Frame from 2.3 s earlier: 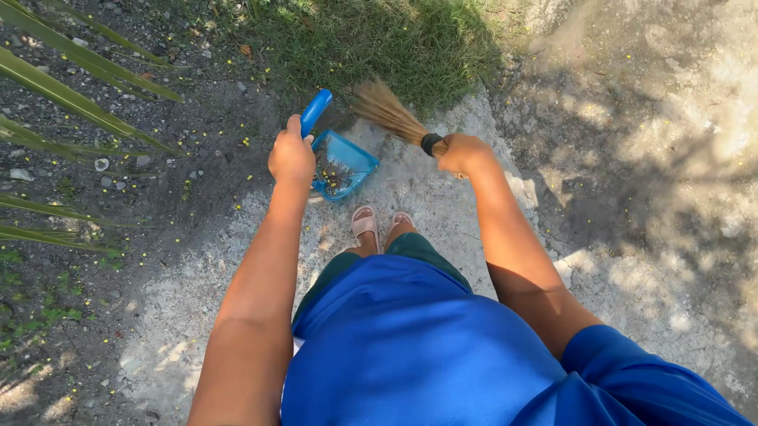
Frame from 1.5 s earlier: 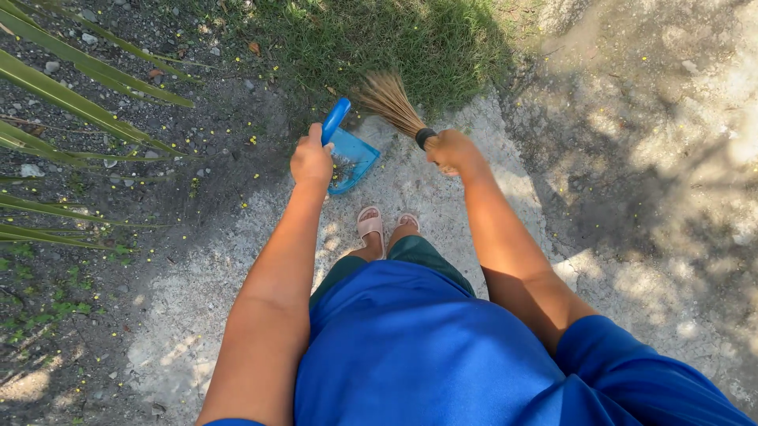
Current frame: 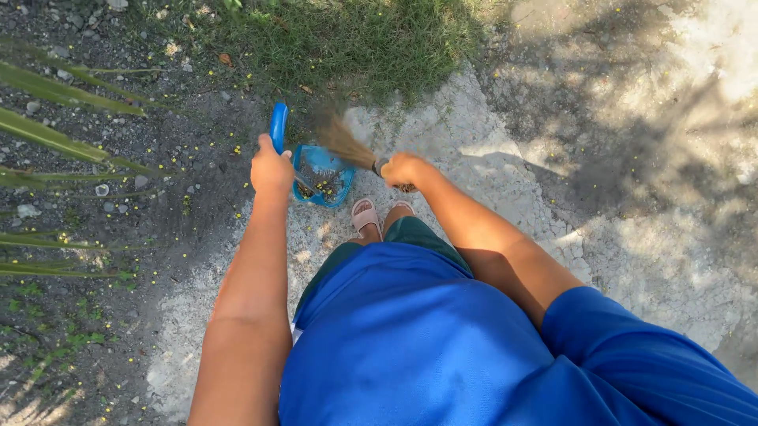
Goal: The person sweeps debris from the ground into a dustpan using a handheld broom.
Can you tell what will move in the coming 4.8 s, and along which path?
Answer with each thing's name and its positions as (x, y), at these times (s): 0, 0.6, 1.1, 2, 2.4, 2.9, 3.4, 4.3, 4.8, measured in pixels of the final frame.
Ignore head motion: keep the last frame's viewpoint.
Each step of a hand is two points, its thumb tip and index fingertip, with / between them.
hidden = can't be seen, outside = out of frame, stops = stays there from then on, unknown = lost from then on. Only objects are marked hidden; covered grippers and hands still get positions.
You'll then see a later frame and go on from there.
blue long-handled dustpan: (317, 172) (297, 204) (298, 215) (509, 135) (576, 148) (592, 146) (583, 129) (551, 24) (559, 8)
handheld stick broom: (359, 154) (355, 130) (346, 201) (591, 189) (610, 225) (630, 179) (603, 158) (594, 61) (579, 35)
left hand: (287, 153)/(264, 138) (253, 185)/(233, 178) (270, 185)/(253, 177) (491, 122)/(492, 104) (571, 123)/(582, 110) (614, 107)/(626, 94) (581, 95)/(595, 76) outside outside
right hand: (387, 184)/(396, 173) (390, 161)/(395, 149) (392, 204)/(391, 194) (564, 237)/(554, 229) (575, 233)/(574, 239) (646, 231)/(630, 226) (618, 199)/(605, 199) (612, 105)/(603, 109) (567, 77)/(566, 84)

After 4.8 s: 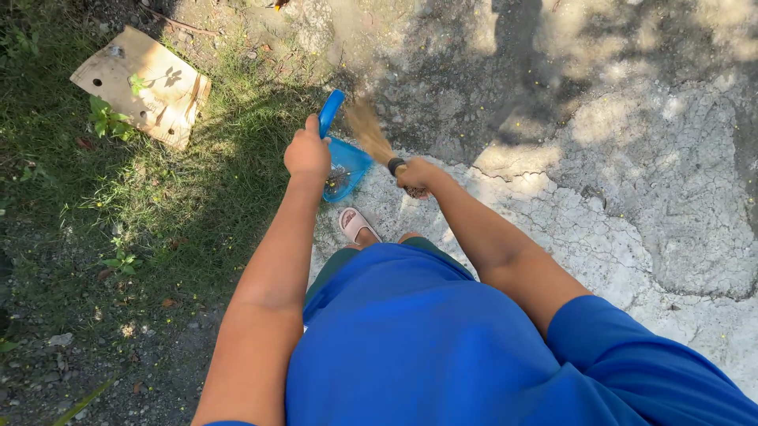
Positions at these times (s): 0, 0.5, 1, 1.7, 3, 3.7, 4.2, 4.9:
blue long-handled dustpan: (342, 163) (355, 153) (393, 138) (527, 91) (480, 77) (451, 79) (406, 58) (391, 59)
handheld stick broom: (379, 144) (409, 114) (435, 139) (569, 153) (555, 91) (525, 85) (448, 104) (441, 45)
left hand: (327, 142)/(312, 118) (338, 122)/(325, 99) (390, 97)/(383, 77) (526, 79)/(536, 55) (459, 43)/(470, 24) (420, 49)/(425, 33) (386, 36)/(387, 12) (382, 34)/(373, 22)
right hand: (400, 186)/(405, 182) (433, 163)/(438, 153) (480, 167)/(469, 159) (542, 174)/(545, 178) (562, 143)/(557, 144) (558, 135)/(547, 133) (481, 134)/(478, 141) (456, 71)/(441, 79)

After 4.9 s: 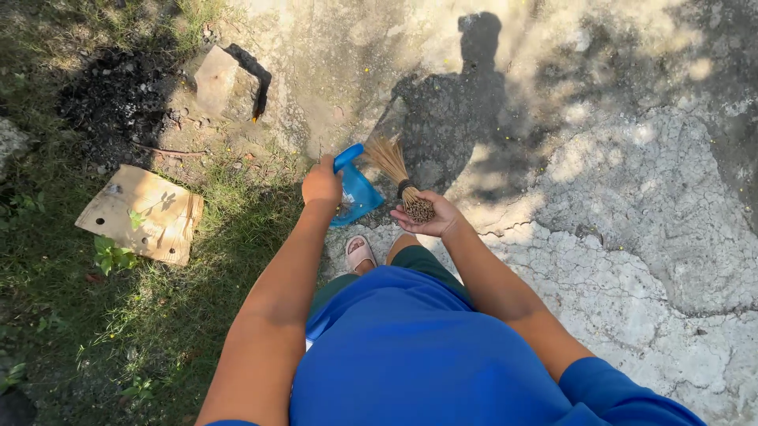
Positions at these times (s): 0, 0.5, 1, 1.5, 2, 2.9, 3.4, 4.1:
blue long-handled dustpan: (354, 192) (343, 164) (350, 135) (347, 123) (331, 136) (315, 214) (329, 206) (405, 134)
handheld stick broom: (397, 173) (438, 109) (401, 144) (398, 80) (360, 73) (342, 155) (359, 184) (464, 151)
left hand: (341, 174)/(332, 164) (310, 153)/(296, 142) (326, 122)/(314, 115) (317, 122)/(300, 115) (291, 149)/(272, 144) (287, 212)/(272, 204) (299, 198)/(287, 189) (379, 132)/(378, 119)
right hand: (416, 195)/(403, 200) (441, 160)/(443, 155) (442, 162)/(439, 164) (414, 118)/(420, 118) (405, 95)/(404, 92) (396, 165)/(395, 161) (405, 193)/(404, 196) (464, 185)/(467, 190)

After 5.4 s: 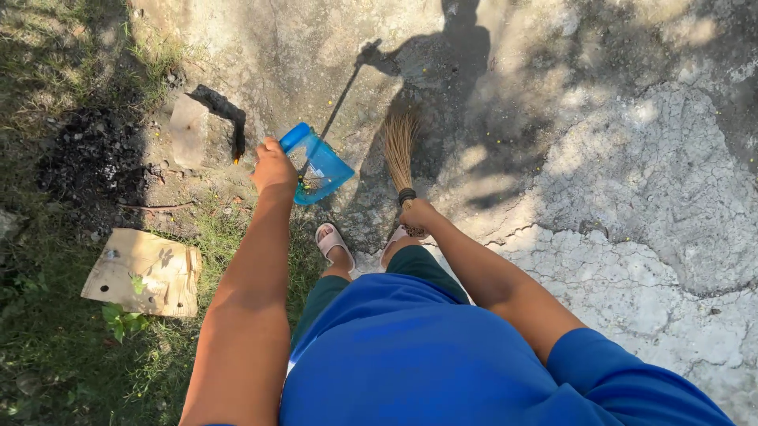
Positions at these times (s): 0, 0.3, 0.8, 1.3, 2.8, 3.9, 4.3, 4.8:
blue long-handled dustpan: (319, 167) (296, 162) (287, 168) (340, 170) (496, 145) (414, 30) (401, 24) outside
handheld stick broom: (403, 168) (354, 183) (338, 192) (426, 170) (535, 174) (483, 55) (450, 39) (456, 27)
left hand: (279, 156)/(269, 139) (249, 129)/(249, 136) (255, 147)/(244, 134) (320, 135)/(315, 120) (502, 109)/(499, 94) outside outside outside
right hand: (401, 221)/(410, 220) (390, 227)/(395, 218) (360, 224)/(365, 221) (419, 222)/(427, 218) (553, 232)/(549, 225) (466, 94)/(473, 99) (477, 92)/(474, 85) (479, 65)/(474, 69)

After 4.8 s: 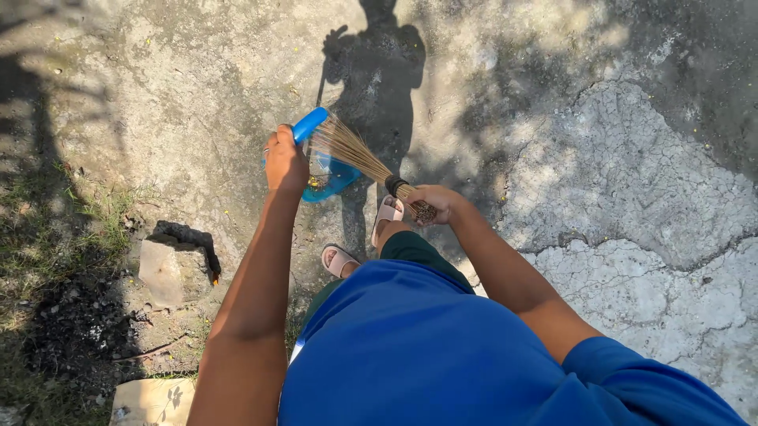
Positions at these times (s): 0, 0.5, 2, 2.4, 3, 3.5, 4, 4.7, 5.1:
blue long-handled dustpan: (327, 168) (392, 125) (330, 163) (325, 171) (319, 181) (275, 168) (268, 114) (229, 122) (210, 150)
handheld stick broom: (373, 167) (467, 127) (410, 114) (394, 164) (372, 141) (344, 126) (336, 89) (296, 52) (267, 113)
left hand: (298, 144)/(290, 132) (365, 101)/(359, 91) (307, 132)/(285, 117) (293, 139)/(279, 122) (282, 172)/(272, 153) (234, 174)/(219, 166) (239, 113)/(223, 104) (173, 141)/(157, 138) (169, 147)/(153, 139)
right hand: (405, 199)/(402, 196) (466, 166)/(472, 165) (452, 147)/(452, 143) (421, 186)/(424, 188) (397, 182)/(403, 177) (387, 157)/(389, 151) (362, 113)/(367, 115) (324, 76)/(330, 76) (307, 104)/(311, 108)

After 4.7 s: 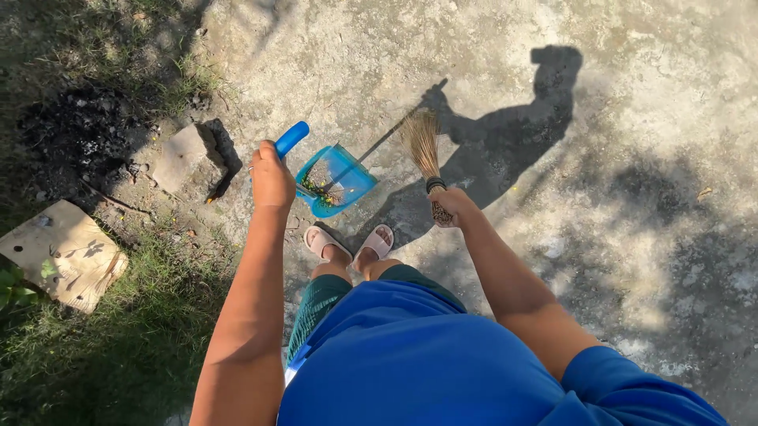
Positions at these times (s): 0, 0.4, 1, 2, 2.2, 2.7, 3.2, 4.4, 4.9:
blue long-handled dustpan: (332, 178) (299, 174) (272, 176) (265, 143) (264, 137) (249, 152) (267, 144) (337, 144) (308, 127)
handheld stick broom: (428, 162) (364, 189) (331, 180) (310, 162) (315, 120) (306, 148) (346, 124) (394, 151) (383, 112)
left hand: (281, 156)/(272, 146) (275, 148)/(270, 132) (233, 154)/(226, 139) (245, 125)/(237, 112) (231, 121)/(225, 108) (210, 130)/(200, 121) (235, 131)/(226, 121) (299, 135)/(294, 125) (260, 118)/(251, 109)
right hand: (428, 198)/(433, 199) (396, 215)/(397, 215) (344, 217)/(352, 217) (343, 196)/(349, 191) (342, 170)/(352, 161) (337, 184)/(343, 172) (366, 179)/(378, 170) (404, 188)/(409, 189) (410, 153)/(413, 150)

